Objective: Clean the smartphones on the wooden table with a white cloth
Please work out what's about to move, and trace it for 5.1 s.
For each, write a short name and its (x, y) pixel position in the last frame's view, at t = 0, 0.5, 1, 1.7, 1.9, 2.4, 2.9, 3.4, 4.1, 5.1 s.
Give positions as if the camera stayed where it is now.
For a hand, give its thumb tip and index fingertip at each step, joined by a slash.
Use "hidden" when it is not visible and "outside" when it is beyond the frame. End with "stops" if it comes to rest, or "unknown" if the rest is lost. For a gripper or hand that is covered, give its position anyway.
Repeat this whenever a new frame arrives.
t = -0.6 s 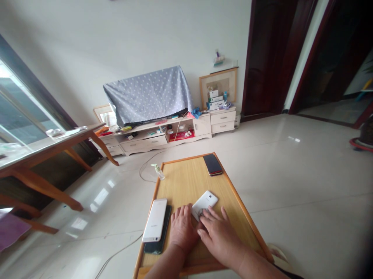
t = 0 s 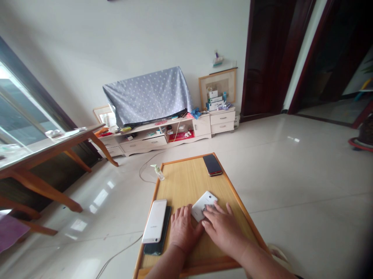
small white cloth: (205, 208) (206, 206) (206, 206) (205, 203) (201, 208) (200, 207) (198, 199) (193, 204) (207, 196) (205, 199)
right hand: (205, 223)/(201, 216) (205, 221)/(202, 212) (205, 220)/(202, 210) (204, 217)/(201, 206) (202, 217)/(198, 209) (201, 215)/(196, 209) (201, 208)/(197, 200) (198, 212)/(192, 206) (205, 208)/(202, 199) (203, 212)/(201, 203)

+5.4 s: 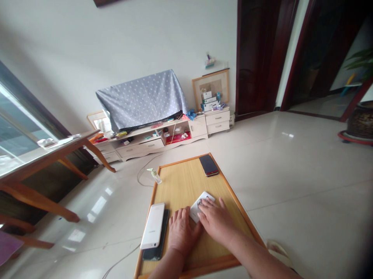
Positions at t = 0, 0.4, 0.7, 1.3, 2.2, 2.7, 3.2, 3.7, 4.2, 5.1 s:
white smartphone: (200, 207) (201, 207) (200, 207) (196, 210) (181, 228) (178, 225) stops
small white cloth: (200, 203) (205, 203) (201, 204) (196, 204) (191, 212) (188, 210) (175, 228) (178, 226) (181, 221) (180, 219)
left hand: (196, 222)/(191, 210) (198, 221)/(191, 210) (197, 221)/(190, 211) (192, 220)/(188, 214) (176, 245)/(177, 231) (173, 241)/(175, 228) (171, 239)/(174, 225) stops
right hand: (200, 214)/(197, 208) (203, 216)/(201, 205) (200, 217)/(198, 206) (197, 217)/(193, 207) (195, 221)/(189, 215) (190, 222)/(187, 212) (179, 240)/(176, 229) (179, 234)/(178, 224) (179, 231)/(179, 221) (179, 228)/(179, 218)

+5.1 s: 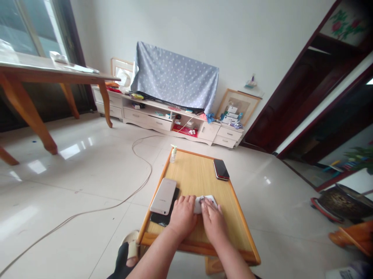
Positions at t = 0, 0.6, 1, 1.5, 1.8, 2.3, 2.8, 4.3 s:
small white cloth: (202, 200) (204, 195) (203, 194) (196, 202) (197, 209) (197, 210) (200, 205) (196, 200)
left hand: (194, 212)/(196, 203) (193, 213)/(196, 202) (193, 214)/(195, 201) (192, 212)/(194, 196) (191, 214)/(193, 195) (192, 214)/(194, 196) (192, 215)/(194, 197) (193, 211)/(193, 192)
right hand: (203, 207)/(200, 200) (205, 206)/(200, 197) (205, 203)/(199, 196) (201, 212)/(192, 200) (202, 218)/(191, 209) (203, 218)/(191, 211) (209, 215)/(198, 205) (201, 205)/(194, 198)

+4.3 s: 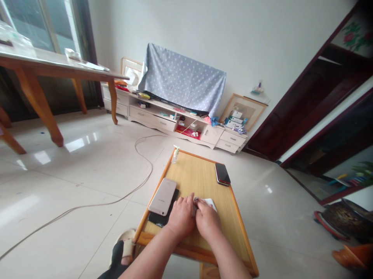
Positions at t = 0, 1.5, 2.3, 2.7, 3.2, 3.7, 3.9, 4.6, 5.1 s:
small white cloth: (196, 203) (196, 207) (209, 208) (211, 209) (206, 213) (201, 212) (207, 210) (198, 210) (196, 208)
left hand: (192, 214)/(193, 195) (193, 212)/(194, 197) (191, 218)/(195, 200) (191, 218)/(195, 202) (191, 218)/(195, 204) stops
right hand: (201, 208)/(194, 201) (197, 212)/(193, 205) (208, 214)/(205, 210) (209, 216)/(207, 210) (205, 219)/(203, 213) (202, 220)/(199, 212) (206, 218)/(203, 210) (200, 216)/(198, 209) (197, 215)/(194, 207)

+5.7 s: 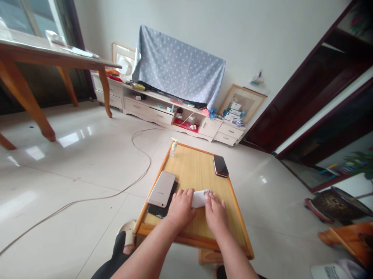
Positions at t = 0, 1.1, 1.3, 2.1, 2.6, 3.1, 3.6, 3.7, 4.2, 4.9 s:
white smartphone: (199, 199) (204, 200) (205, 199) (199, 199) (201, 203) (205, 200) (207, 197) (208, 196) (214, 197) (215, 199)
small white cloth: (207, 193) (218, 200) (216, 200) (204, 200) (211, 202) (220, 207) (219, 201) (221, 199) (209, 199) (231, 191)
left hand: (192, 207)/(194, 195) (197, 208)/(198, 195) (198, 208)/(198, 197) (196, 208)/(200, 200) (195, 210)/(198, 200) (200, 204)/(198, 201) (201, 201)/(201, 197) (202, 200)/(203, 200) (205, 203)/(207, 203) (208, 202)/(207, 209)
right hand: (207, 199)/(204, 193) (219, 205)/(216, 198) (220, 200)/(218, 194) (214, 197)/(213, 195) (216, 200)/(215, 202) (222, 200)/(221, 199) (221, 194)/(220, 194) (223, 192)/(224, 193) (213, 194)/(214, 197) (226, 186)/(228, 190)

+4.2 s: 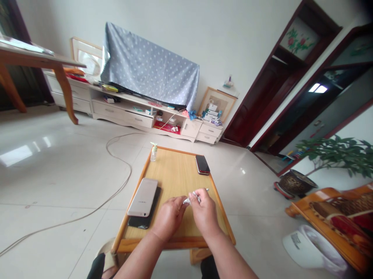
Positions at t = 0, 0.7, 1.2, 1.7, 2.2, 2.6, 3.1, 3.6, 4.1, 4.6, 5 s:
white smartphone: (194, 197) (195, 198) (192, 193) (193, 193) (191, 202) (190, 203) (187, 205) (187, 204) (185, 205) (188, 203) (186, 206)
small white cloth: (189, 200) (209, 188) (201, 194) (208, 194) (201, 211) (202, 209) (202, 208) (198, 202) (192, 206) (188, 200) (196, 203)
left hand: (187, 204)/(188, 204) (189, 202)/(188, 210) (185, 198)/(186, 205) (183, 197)/(184, 205) (189, 211)/(184, 195) (187, 214)/(184, 198) (186, 216)/(184, 199) (185, 216)/(185, 200) (188, 213)/(186, 197) (187, 203)/(188, 206) (179, 216)/(180, 199)
right hand: (193, 193)/(195, 197) (204, 184)/(207, 187) (199, 191)/(202, 194) (212, 186)/(209, 190) (201, 199)/(201, 203) (202, 201)/(201, 204) (205, 202)/(203, 204) (198, 200)/(198, 200) (196, 200)/(194, 197) (191, 201)/(189, 200) (198, 202)/(197, 204)

